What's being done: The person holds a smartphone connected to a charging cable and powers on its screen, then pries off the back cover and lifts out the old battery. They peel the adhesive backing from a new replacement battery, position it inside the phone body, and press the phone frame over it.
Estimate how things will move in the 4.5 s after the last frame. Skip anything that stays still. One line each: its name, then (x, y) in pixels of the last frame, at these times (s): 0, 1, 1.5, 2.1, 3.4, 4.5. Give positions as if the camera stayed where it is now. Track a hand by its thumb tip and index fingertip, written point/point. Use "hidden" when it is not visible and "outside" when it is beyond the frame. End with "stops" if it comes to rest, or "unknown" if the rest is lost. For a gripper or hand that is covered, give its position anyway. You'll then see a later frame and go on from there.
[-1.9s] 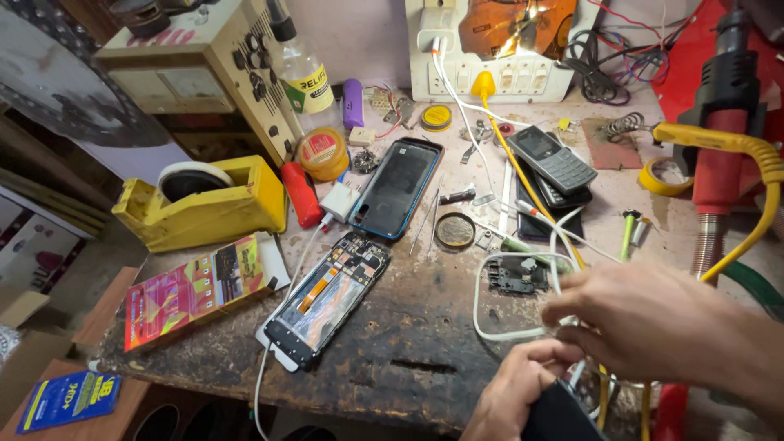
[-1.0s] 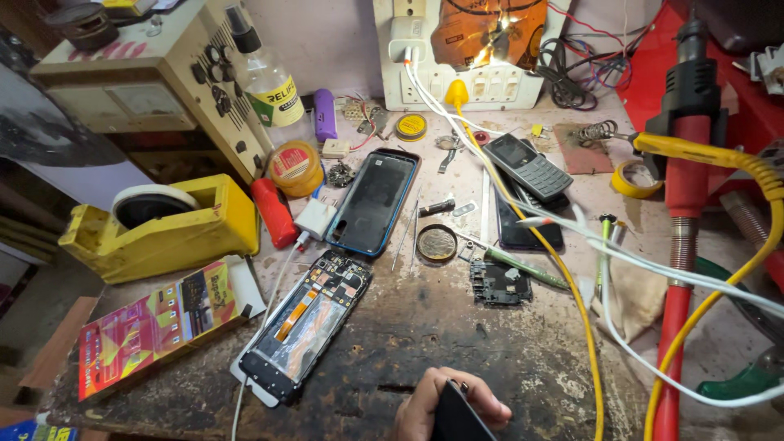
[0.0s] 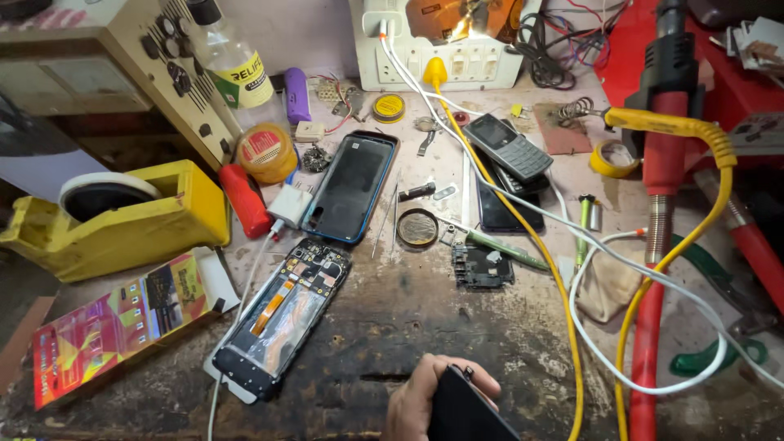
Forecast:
black phone battery: (466, 410) (446, 324) (447, 322) (444, 332) (451, 339) (453, 337)
flat metal tweezers: (467, 190) (467, 190) (467, 190) (460, 195) (446, 301) (449, 302)
left hand: (473, 385)/(474, 385) (473, 334)/(401, 257) (461, 325)/(412, 267) (389, 338)/(391, 280) (486, 388)/(422, 308) (484, 388)/(435, 303)
right hand: (625, 384)/(618, 353) (498, 244)/(502, 237) (493, 231)/(504, 232) (483, 189)/(459, 182) (483, 308)/(475, 289) (506, 318)/(474, 293)

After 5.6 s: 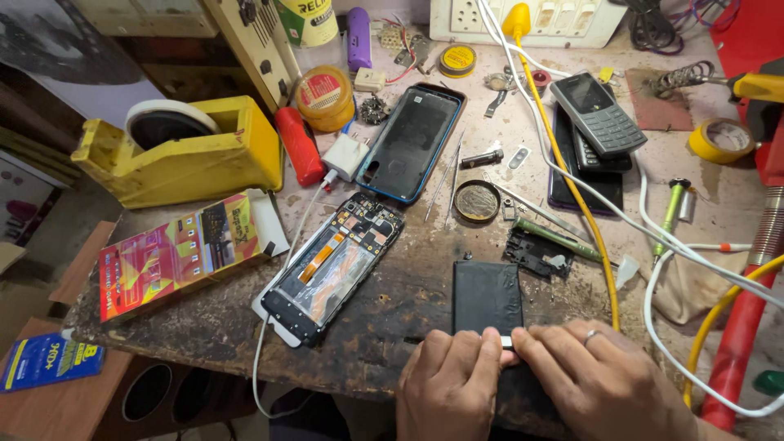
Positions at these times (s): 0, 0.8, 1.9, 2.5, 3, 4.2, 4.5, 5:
black phone battery: (488, 306) (491, 303) (503, 311) stops
flat metal tweezers: (507, 342) (497, 309) (507, 333) (508, 358) (520, 287) (521, 342) (523, 357) (521, 363)
left hand: (505, 353)/(493, 329) (497, 353)/(479, 278) (506, 381)/(481, 320) (504, 368)/(483, 351) (508, 373)/(495, 324) (497, 368)/(502, 325) (500, 372)/(502, 341) (513, 411)/(499, 357)
right hand: (550, 378)/(524, 329) (551, 334)/(522, 304) (563, 341)/(541, 318) (563, 380)/(532, 354) (562, 308)/(553, 287) (577, 384)/(541, 337) (576, 392)/(543, 350) (573, 391)/(537, 356)

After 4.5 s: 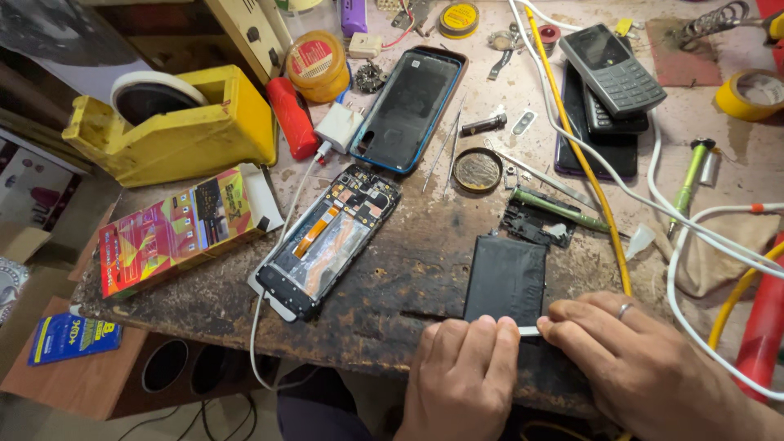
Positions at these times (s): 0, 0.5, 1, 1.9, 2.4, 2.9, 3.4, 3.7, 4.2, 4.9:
black phone battery: (505, 287) (509, 288) (512, 289) (473, 251) (456, 248) (437, 271) (466, 297) (468, 301) (465, 304) (476, 316)
flat metal tweezers: (528, 331) (526, 338) (526, 323) (561, 248) (560, 241) (556, 248) (501, 311) (506, 299) (508, 288) (510, 293)
left hand: (504, 346)/(506, 316) (516, 384)/(503, 331) (522, 381)/(493, 324) (474, 260)/(445, 232) (480, 230)/(467, 210) (471, 274)/(401, 236) (506, 346)/(483, 292) (503, 348)/(482, 290) (511, 345)/(493, 276) (487, 285)/(485, 272)
right hand: (583, 366)/(549, 324) (580, 365)/(543, 330) (586, 329)/(559, 304) (591, 261)/(592, 239) (595, 260)/(589, 236) (594, 264)/(584, 239) (564, 333)/(527, 305) (553, 316)/(531, 296) (554, 311)/(530, 287) (539, 305)/(535, 288)

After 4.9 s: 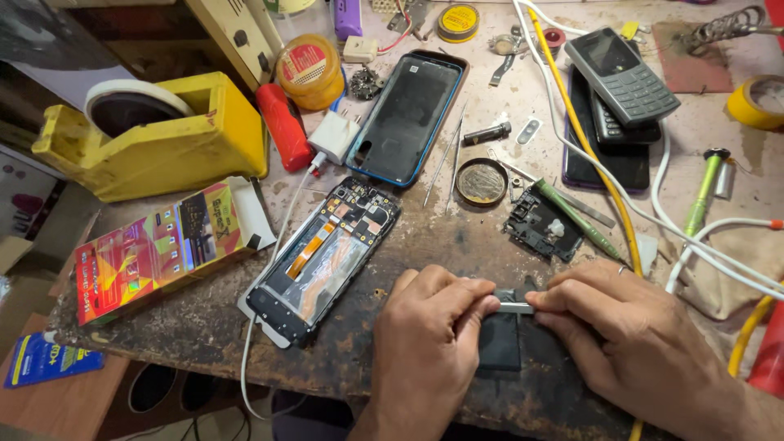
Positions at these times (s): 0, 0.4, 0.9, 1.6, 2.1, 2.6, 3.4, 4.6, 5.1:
black phone battery: (480, 333) (486, 338) (490, 333) (496, 326) (493, 320) (497, 317) (501, 293) (509, 304) (538, 298)
flat metal tweezers: (514, 307) (513, 296) (513, 288) (517, 278) (513, 272) (519, 260) (584, 228) (635, 295) (647, 363)
left hand: (491, 300)/(489, 287) (487, 298)/(486, 292) (491, 283)/(480, 287) (499, 270)/(472, 279) (488, 257)/(463, 266) (502, 250)/(470, 262) (506, 283)/(506, 252) (485, 272)/(493, 272) (540, 289)/(533, 276)
right hand: (545, 319)/(540, 302) (541, 309)/(546, 299) (542, 298)/(548, 290) (540, 287)/(548, 281) (539, 283)/(548, 274) (536, 274)/(547, 270) (571, 238)/(581, 221) (557, 313)/(567, 256) (555, 321)/(568, 288)

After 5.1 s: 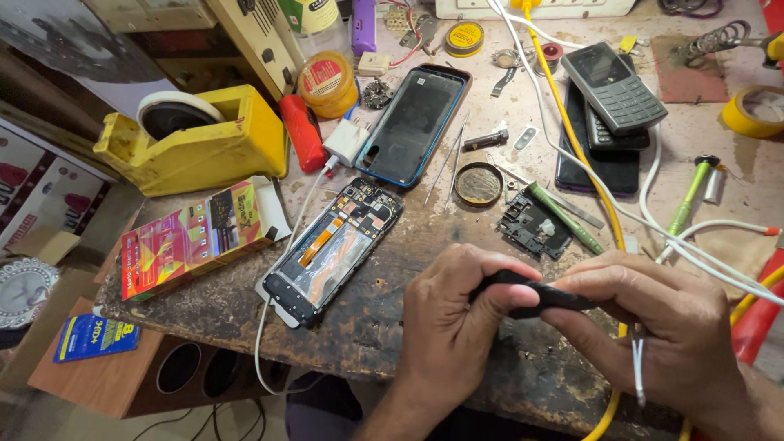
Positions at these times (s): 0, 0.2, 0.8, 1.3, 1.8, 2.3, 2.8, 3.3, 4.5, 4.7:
black phone battery: (533, 295) (535, 288) (513, 255) (520, 252) (512, 256) (530, 257) (559, 273) (562, 271) (513, 291) (510, 292)
flat metal tweezers: (638, 361) (641, 340) (660, 245) (631, 256) (607, 262) (603, 260) (618, 262) (651, 253) (531, 279) (524, 295)
opened phone body with exposed circuit board: (333, 249) (333, 249) (333, 249) (333, 249) (333, 249) (333, 249) (333, 249) (333, 249) (360, 259) (384, 264)
left hand: (530, 283)/(526, 272) (542, 292)/(538, 259) (504, 291)/(438, 198) (525, 308)/(491, 225) (513, 313)/(492, 234) (519, 299)/(514, 253) (531, 318)/(528, 289) (536, 305)/(500, 252) (374, 277)/(337, 244) (394, 273)/(385, 243)
right hand: (551, 319)/(564, 287) (555, 309)/(566, 278) (585, 262)/(567, 231) (569, 269)/(559, 234) (560, 278)/(547, 235) (566, 283)/(552, 258) (578, 277)/(565, 257) (586, 271)/(582, 258) (515, 272)/(519, 239) (505, 287)/(506, 256)

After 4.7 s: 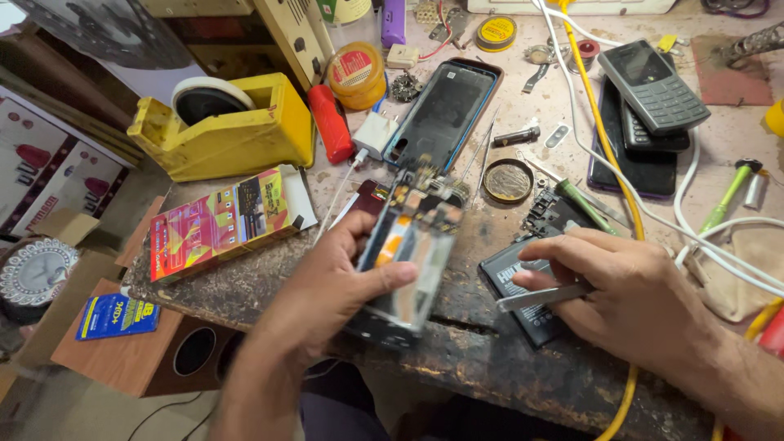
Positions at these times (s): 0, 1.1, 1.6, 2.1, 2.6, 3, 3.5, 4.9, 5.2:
flat metal tweezers: (545, 295) (599, 309) (588, 377) (588, 382) (626, 318) (598, 344) (581, 357) (573, 329) (566, 323)
opened phone body with exposed circuit board: (407, 257) (505, 266) (497, 244) (497, 241) (497, 241) (500, 241) stops
left hand: (415, 267)/(404, 237) (389, 237)/(511, 204) (415, 246)/(504, 184) (453, 285)/(467, 182) (443, 273)/(468, 178) (463, 286)/(464, 174) (472, 296)/(463, 179) (437, 272)/(521, 202) (440, 275)/(522, 201)
right hand: (525, 287)/(527, 255) (544, 283)/(547, 242) (533, 330)/(522, 298) (538, 327)/(532, 297) (552, 300)/(551, 281) (541, 320)/(536, 300) (539, 326)/(531, 307) (537, 343)/(534, 311) (533, 338)/(539, 312)

